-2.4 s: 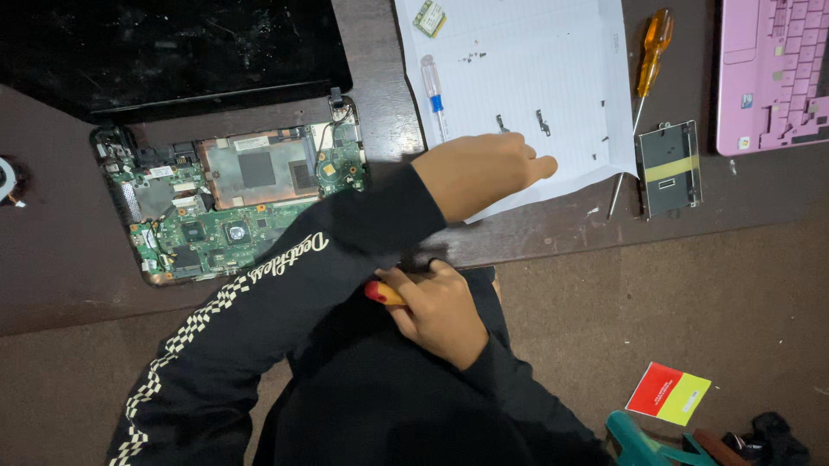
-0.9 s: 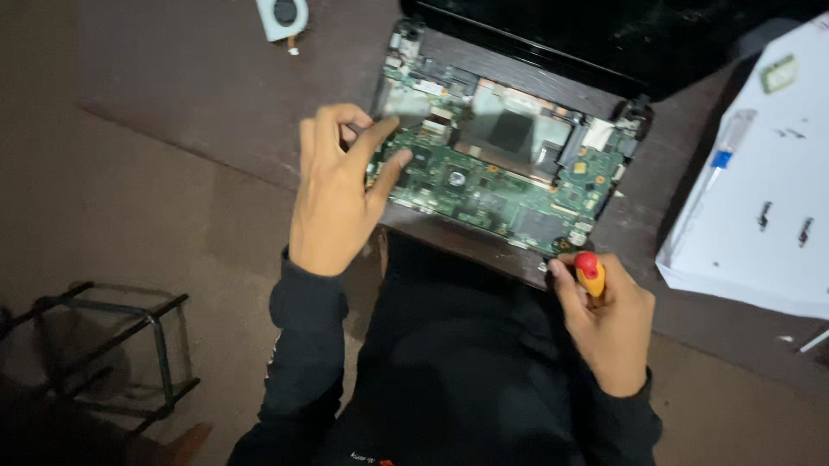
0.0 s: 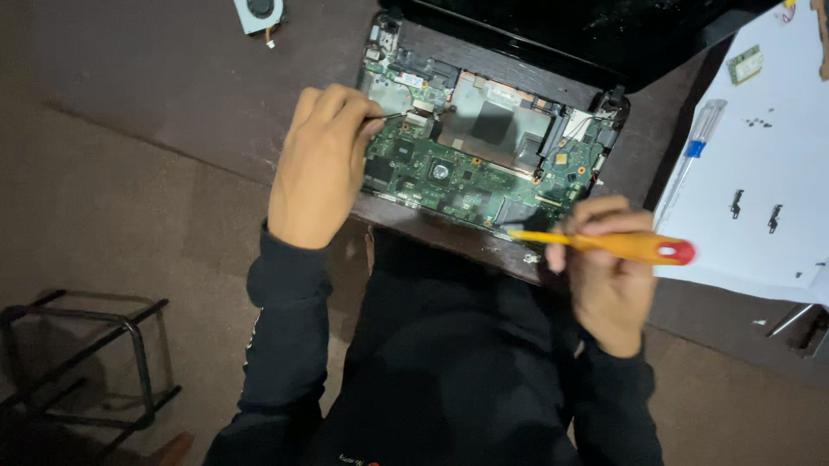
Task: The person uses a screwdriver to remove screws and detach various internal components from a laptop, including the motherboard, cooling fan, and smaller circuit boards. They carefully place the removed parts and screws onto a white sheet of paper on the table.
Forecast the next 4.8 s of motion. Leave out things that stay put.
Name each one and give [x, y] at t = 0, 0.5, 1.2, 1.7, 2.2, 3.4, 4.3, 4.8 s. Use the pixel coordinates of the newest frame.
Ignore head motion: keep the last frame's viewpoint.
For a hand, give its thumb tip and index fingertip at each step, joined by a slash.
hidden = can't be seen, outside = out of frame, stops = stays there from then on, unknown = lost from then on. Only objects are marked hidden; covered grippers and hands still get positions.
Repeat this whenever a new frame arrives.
yellow screwdriver with red cap: [609, 243] [577, 236] [584, 238] [516, 267] [495, 300] [520, 271] [522, 268] [523, 254]
left hand: [375, 121]/[378, 123] [439, 195]/[456, 184] [473, 217]/[480, 204] [476, 228]/[484, 202] [505, 300]/[521, 290] [526, 283]/[516, 262] [549, 324]/[566, 269] [525, 272]/[557, 264]
right hand: [595, 251]/[591, 236] [559, 235]/[581, 224] [563, 235]/[585, 225] [509, 264]/[503, 246] [489, 294]/[490, 265] [516, 283]/[515, 231] [523, 272]/[506, 255] [538, 261]/[532, 219]

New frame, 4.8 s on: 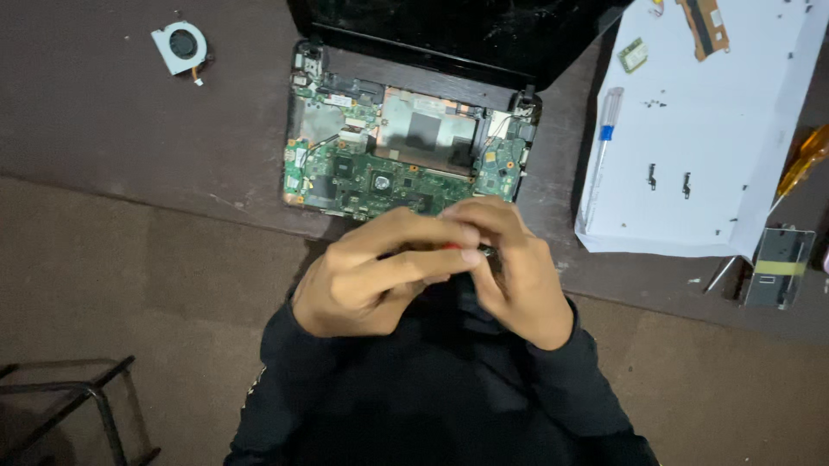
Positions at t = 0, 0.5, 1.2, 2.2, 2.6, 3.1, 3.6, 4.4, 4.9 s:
yellow screwdriver with red cap: [449, 246] [458, 246] [491, 230] [485, 305] [473, 308] [513, 283] [581, 154] [535, 126] [531, 136]
left hand: [454, 263]/[473, 249] [452, 261]/[464, 255] [423, 232]/[429, 216] [519, 232]/[537, 213] [601, 205]/[608, 230] [450, 158]/[455, 142] [499, 181]/[459, 146] [454, 164]/[498, 127] [526, 159]/[522, 39]
right hand: [465, 251]/[457, 214] [462, 251]/[440, 216] [472, 247]/[482, 220] [482, 289]/[481, 254] [478, 321]/[481, 281] [498, 297]/[490, 257] [585, 152]/[597, 137] [519, 138]/[569, 98] [594, 136]/[551, 151]

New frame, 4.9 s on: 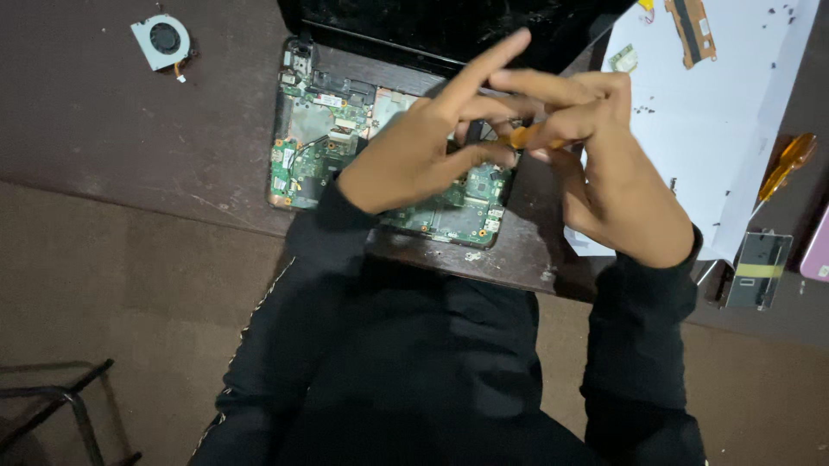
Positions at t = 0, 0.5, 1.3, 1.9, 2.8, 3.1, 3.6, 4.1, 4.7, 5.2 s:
yellow screwdriver with red cap: [523, 137] [516, 118] [524, 112] [505, 126] [556, 130] [598, 130] [579, 126] [588, 129] [480, 287] [462, 290]
left hand: [518, 161]/[515, 37] [512, 138]/[546, 74] [504, 126]/[521, 107] [520, 154]/[479, 130] [483, 167]/[499, 116] [481, 163]/[496, 128] [469, 149]/[484, 143] [476, 150]/[484, 136] [477, 135]/[475, 156] [608, 219]/[615, 230]
right hand: [585, 138]/[543, 154] [546, 105]/[535, 94] [524, 121]/[527, 53] [492, 143]/[506, 102] [523, 130]/[551, 109] [578, 123]/[615, 103] [556, 120]/[588, 102] [571, 123]/[605, 103] [478, 301]/[466, 238] [458, 298]/[464, 284]

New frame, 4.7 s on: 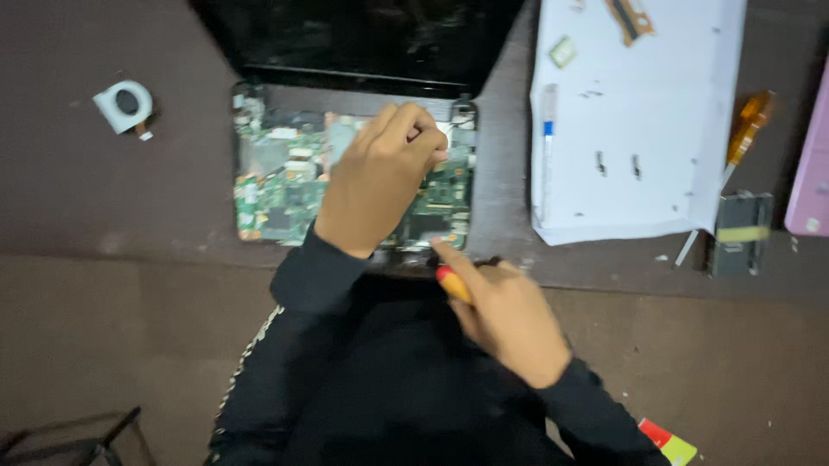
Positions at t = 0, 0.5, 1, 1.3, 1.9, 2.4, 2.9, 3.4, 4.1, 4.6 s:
yellow screwdriver with red cap: [457, 287] [446, 293] [450, 288] [455, 263] [447, 256] [444, 247] [424, 232] [386, 197] [379, 177] [378, 215]
green laptop motherboard: [404, 211] [404, 211] [404, 211] [404, 211] [404, 211] [404, 211] [404, 211] [348, 211] [347, 215] [350, 235]
thin black laptop cable: hidden hidden hidden hidden [248, 174] [264, 173] hidden hidden hidden [261, 159]
left hand: [424, 142]/[423, 163] [575, 203]/[582, 213] [361, 190]/[365, 173] [359, 189]/[355, 180] [249, 208]/[242, 186] [261, 182]/[253, 185] [249, 172]/[250, 197] [270, 174]/[259, 192] [272, 167]/[275, 186] [266, 173]/[266, 195]
right hand: [460, 302]/[436, 242] [443, 301]/[448, 286] [448, 296]/[435, 242] [449, 269]/[440, 247] [436, 264]/[443, 255] [431, 262]/[431, 237] [400, 246]/[408, 195] [364, 227]/[376, 192] [378, 196]/[388, 195] [399, 230]/[387, 208]

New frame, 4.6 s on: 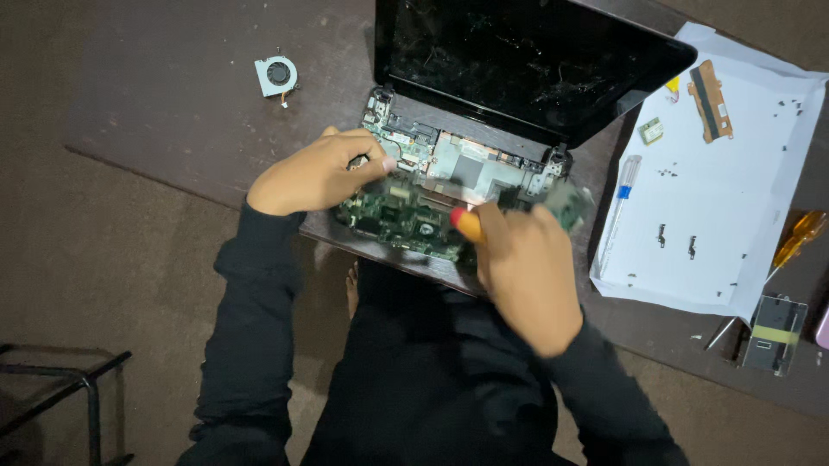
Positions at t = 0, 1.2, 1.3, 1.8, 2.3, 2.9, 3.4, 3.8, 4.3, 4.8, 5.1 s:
yellow screwdriver with red cap: [470, 227] [548, 294] [538, 286] [520, 267] [618, 304] [613, 303] [724, 367] [805, 455] [782, 431] [779, 426] [795, 419]
green laptop motherboard: [452, 236] [506, 304] [501, 299] [486, 279] [493, 254] [494, 253] [612, 301] [803, 334] [814, 333] [808, 327] [806, 326]
thin black laptop cable: [386, 153] hidden hidden [394, 174] stops
left hand: [386, 165]/[376, 184] [382, 194]/[433, 181] [415, 203]/[437, 198] [426, 226]/[420, 250] [395, 215]/[398, 235] [393, 206]/[409, 232] [445, 266]/[443, 254] [428, 261]/[440, 252] [434, 263]/[434, 254] [444, 259]/[440, 256] [443, 260]/[440, 254]
right hand: [485, 244]/[480, 223] [540, 302]/[537, 296] [528, 302]/[523, 281] [522, 288]/[517, 265] [628, 296]/[601, 282] [595, 280]/[604, 299] [710, 346]/[725, 361] [804, 429]/[808, 448] [792, 408]/[793, 423] [784, 396]/[781, 416] [794, 401]/[782, 417]

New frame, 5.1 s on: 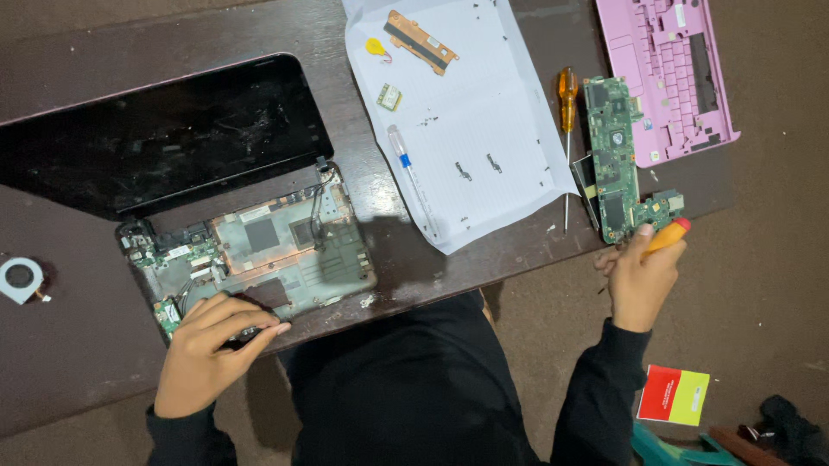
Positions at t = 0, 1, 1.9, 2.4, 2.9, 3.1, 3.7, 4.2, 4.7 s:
yellow screwdriver with red cap: [658, 242] [205, 241] [148, 242] [166, 243] [138, 255] [114, 260] [133, 246] [123, 231] [131, 224]
green laptop motherboard: [620, 163] [525, 230] stops
left hand: [282, 330]/[276, 327] [164, 303]/[144, 288] [188, 282]/[179, 291] [144, 282]/[184, 237] [170, 250]/[159, 216] [122, 271]/[158, 244] [166, 251]/[163, 229] [151, 251]/[140, 213] [173, 247]/[137, 217]
right hand: [648, 229]/[651, 246] [183, 251]/[201, 230] [128, 270]/[142, 245] [212, 239]/[111, 243] [135, 270]/[78, 263] [99, 295]/[59, 260] [94, 261]/[79, 243] [113, 248]/[75, 222] [131, 245]/[110, 203]

